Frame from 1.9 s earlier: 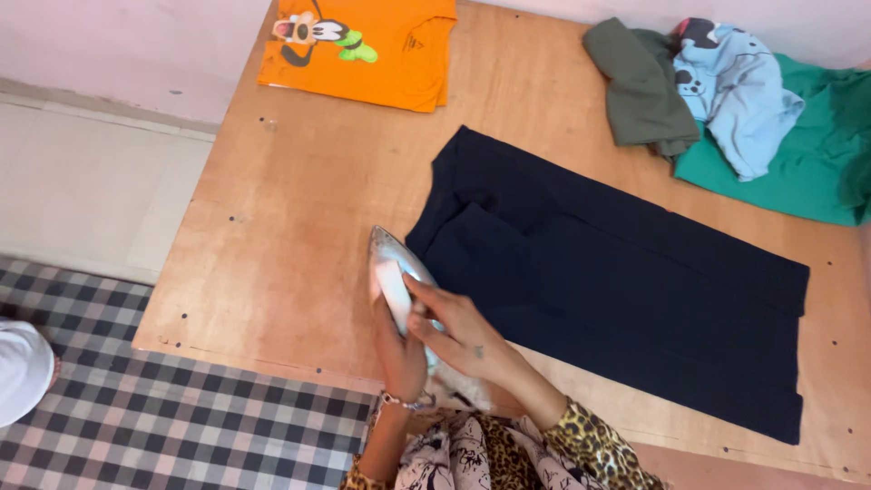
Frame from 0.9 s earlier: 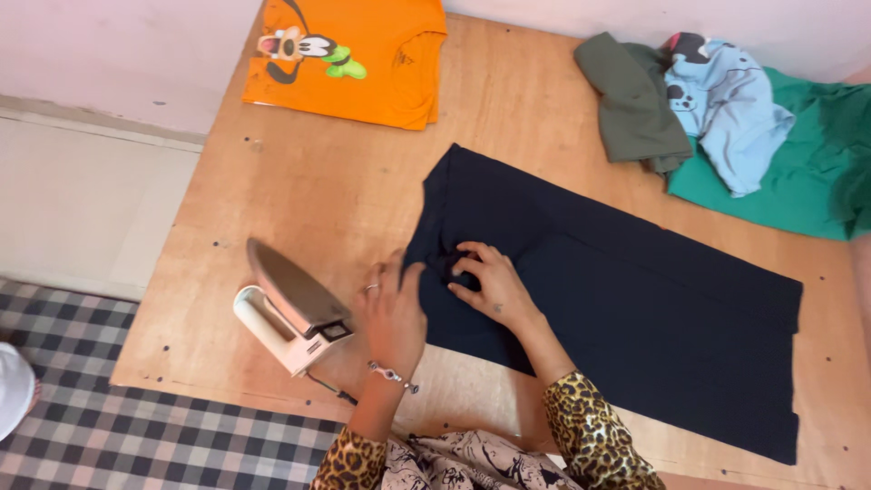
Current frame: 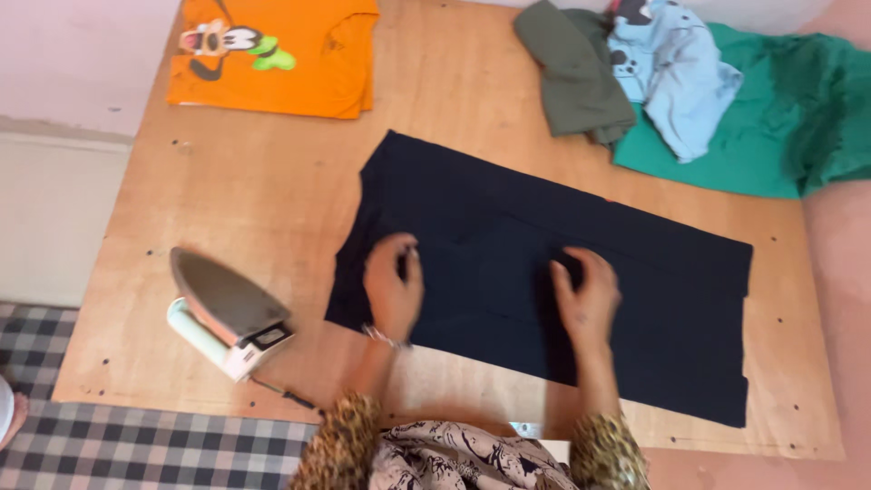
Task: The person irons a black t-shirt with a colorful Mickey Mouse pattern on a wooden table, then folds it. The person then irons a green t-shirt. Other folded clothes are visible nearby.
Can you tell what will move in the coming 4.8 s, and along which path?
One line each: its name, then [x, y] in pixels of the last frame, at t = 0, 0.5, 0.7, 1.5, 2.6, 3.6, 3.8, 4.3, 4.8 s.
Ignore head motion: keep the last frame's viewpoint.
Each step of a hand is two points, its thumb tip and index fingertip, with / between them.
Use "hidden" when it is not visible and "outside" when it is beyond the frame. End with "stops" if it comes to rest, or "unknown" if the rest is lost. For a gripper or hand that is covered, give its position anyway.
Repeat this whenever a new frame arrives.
white clothes iron: [229, 316] [229, 316] [229, 316] [229, 316] [338, 277] [564, 237] [568, 235] [562, 308] [552, 347]
black Mickey Mouse t-shirt: [544, 279] [519, 264] [516, 259] [437, 243] [456, 244] [505, 287] stops
left hand: [411, 251]/[410, 241] [692, 420]/[701, 395] [704, 405]/[704, 401] [393, 284]/[401, 288] [337, 272]/[327, 257] [602, 198]/[584, 177] [605, 194]/[595, 192] [612, 280]/[581, 261] [603, 336]/[572, 312]
right hand: [557, 266]/[571, 254] [739, 270]/[758, 271] [721, 261]/[737, 262] [459, 105]/[463, 103] [516, 285]/[524, 274] [577, 337]/[586, 322] [581, 334]/[588, 317] [630, 306]/[633, 291] [597, 272]/[579, 253]

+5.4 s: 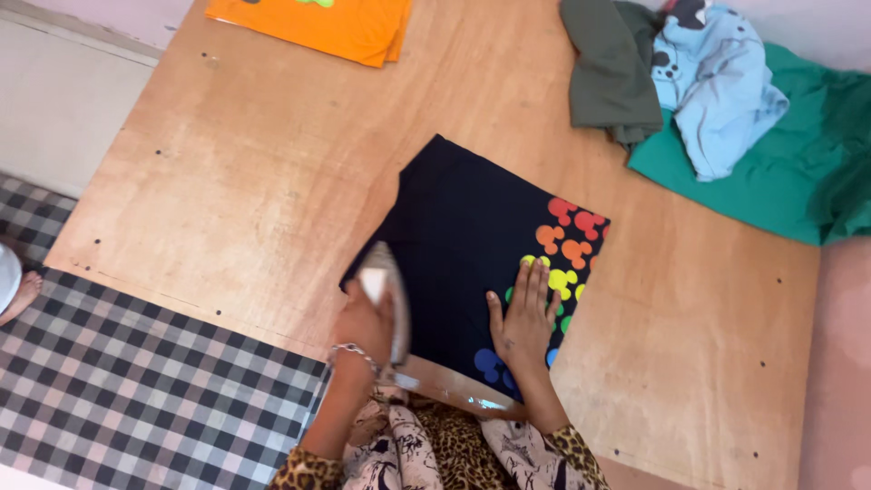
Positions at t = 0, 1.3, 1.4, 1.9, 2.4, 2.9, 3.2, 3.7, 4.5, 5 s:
white clothes iron: [381, 310] [472, 240] [480, 232] [388, 266] [322, 285] [318, 283] [322, 283] [364, 285] [583, 307] [616, 277]
black Mickey Mouse t-shirt: [476, 265] [476, 265] [476, 265] [476, 265] [470, 271] [466, 253] [505, 66] [537, 262] [547, 254] [554, 256]
left hand: [387, 294]/[359, 291] [498, 207]/[472, 193] [515, 197]/[494, 183] [397, 228]/[371, 217] [330, 263]/[311, 268] [305, 270]/[308, 276] [308, 266]/[311, 278] [371, 272]/[361, 274] [634, 296]/[623, 266] [673, 266]/[645, 240]
right hand: [492, 292]/[530, 262] [509, 282]/[547, 254] [509, 283]/[545, 254] [512, 282]/[548, 254] [555, 289]/[596, 282] [558, 227]/[553, 215] [541, 60]/[535, 52] [678, 370]/[674, 334] [674, 239]/[702, 244] [675, 254]/[681, 242]

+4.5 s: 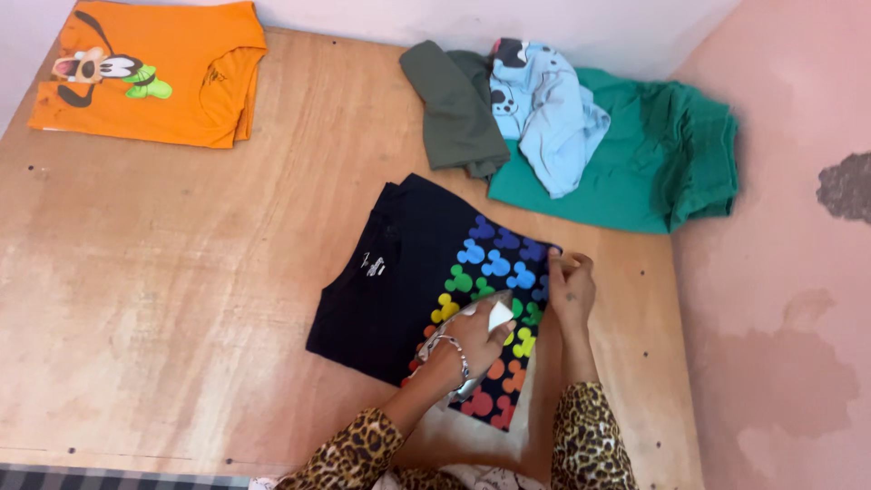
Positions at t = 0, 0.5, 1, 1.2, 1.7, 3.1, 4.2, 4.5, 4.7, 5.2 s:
white clothes iron: [474, 343] [501, 305] [423, 261] [407, 217] [433, 342] [183, 359] stops
black Mickey Mouse t-shirt: [435, 297] [437, 301] [437, 301] [437, 301] [437, 301] [440, 305] [396, 384] [396, 416] [390, 408] [205, 289]
left hand: [512, 323]/[502, 295] [543, 285]/[518, 264] [446, 223]/[422, 222] [421, 169]/[398, 169] [456, 324]/[433, 306] [201, 382]/[189, 372] [430, 446]/[448, 403] outside/[425, 463] [287, 485]/[319, 440] outside
right hand: [550, 255]/[575, 253] [549, 271]/[553, 258] [493, 290]/[519, 263] [492, 290]/[518, 262] [494, 291]/[520, 263] [502, 366]/[504, 352] [521, 408]/[497, 381] [499, 345]/[464, 341] [491, 333]/[471, 319] [391, 253]/[392, 222]

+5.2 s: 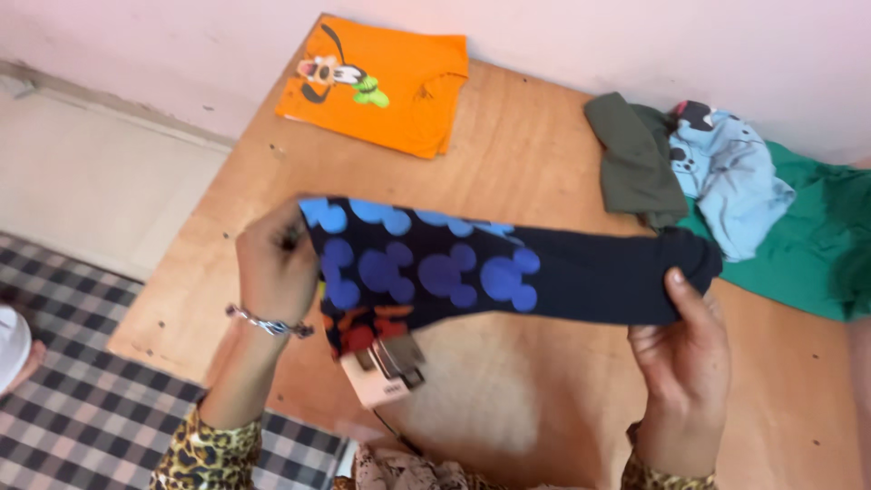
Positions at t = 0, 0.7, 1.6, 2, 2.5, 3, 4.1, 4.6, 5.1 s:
white clothes iron: [381, 361] [381, 361] [381, 361] [353, 313] [395, 296] stops
black Mickey Mouse t-shirt: [490, 272] [381, 9] [382, 77] stops
olive green trousers: [636, 161] [636, 161] [636, 161] [636, 161] [636, 161] [636, 161] [605, 268] [597, 266] [566, 249]
left hand: [318, 227]/[326, 208] outside [319, 308]/[316, 298] [321, 308]/[305, 307] [264, 359]/[254, 354] [585, 349]/[590, 340] [466, 313]/[484, 300] [522, 282]/[508, 258] [471, 233]/[481, 218]
right hand: [675, 276]/[674, 248] [460, 23]/[472, 14] [529, 325]/[527, 316] [583, 324]/[583, 326] [708, 252]/[755, 235] [630, 213]/[661, 178] [561, 360]/[540, 311] [677, 356]/[611, 352] [778, 222]/[744, 217]

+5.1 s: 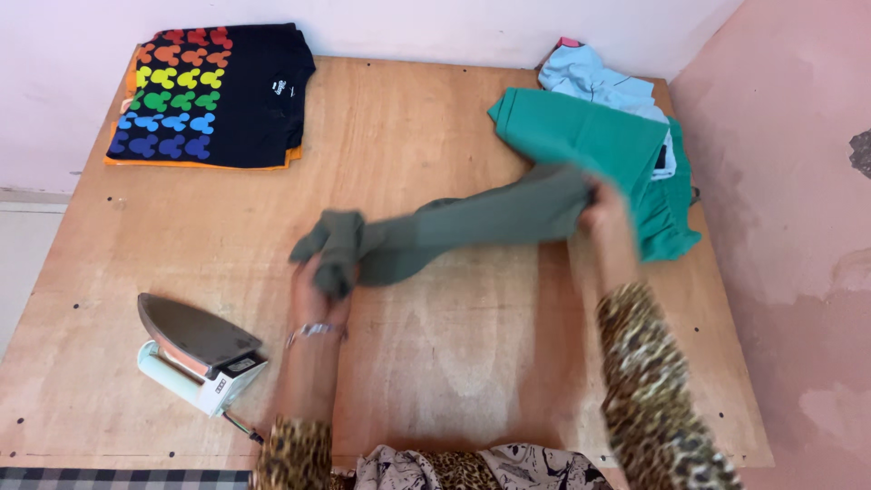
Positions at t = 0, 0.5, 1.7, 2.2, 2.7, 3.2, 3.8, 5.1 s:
white clothes iron: [199, 354] [199, 354] [199, 354] [199, 354] [199, 354] [199, 354] [199, 354] [146, 366]
olive green trousers: [456, 225] [477, 258] [462, 297] [455, 302] [507, 321] [546, 369] [480, 204] [488, 289]
left hand: [324, 245]/[331, 228] [299, 283]/[302, 263] [220, 262]/[240, 261] [313, 324]/[304, 325] [382, 331]/[390, 342] [282, 275]/[303, 258] [124, 147]/[135, 126] [186, 392]/[171, 375]
right hand: [618, 155]/[594, 157] [639, 303]/[639, 282] [706, 349]/[698, 324] [691, 422]/[728, 404] [773, 402]/[784, 388] [807, 410]/[817, 401] [821, 368]/[831, 359] [266, 321]/[272, 269]

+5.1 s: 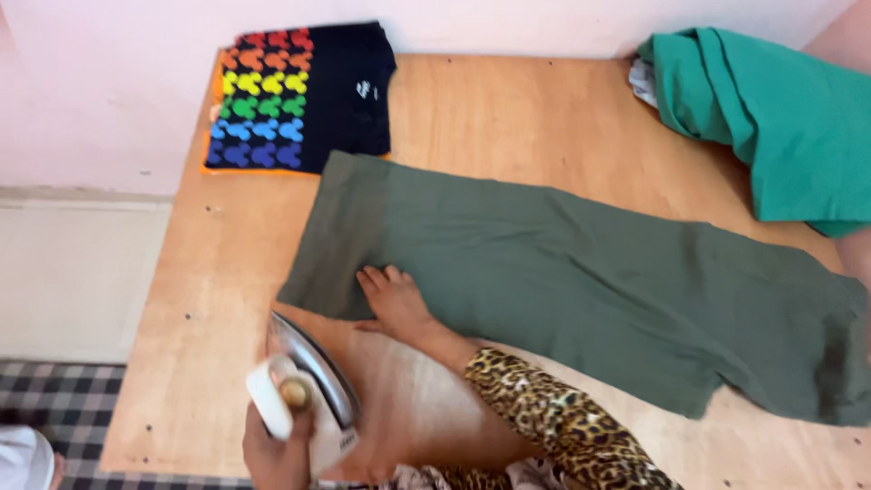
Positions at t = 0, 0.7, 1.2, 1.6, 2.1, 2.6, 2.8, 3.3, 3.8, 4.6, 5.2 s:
white clothes iron: [306, 395] [424, 348] [771, 342] [832, 317] [833, 263] [844, 305] [815, 277] [734, 253] [723, 319] [754, 384] [660, 405]
olive green trousers: [565, 279] [521, 297] [495, 279] [499, 289] stops
left hand: [299, 400]/[282, 384] [388, 392]/[370, 370] [780, 337]/[737, 282] outside/[827, 271] [868, 248]/[822, 222] outside/[829, 275] [838, 261]/[800, 237] [727, 239]/[702, 212] [664, 317]/[662, 298] [760, 388]/[760, 372] [656, 411]/[637, 360]
right hand: [361, 326]/[362, 273] [405, 318]/[401, 313] outside [870, 316]/outside outside outside outside [764, 269]/[800, 247] [819, 310]/[845, 280] [855, 314]/[848, 288] [713, 301]/[709, 277]

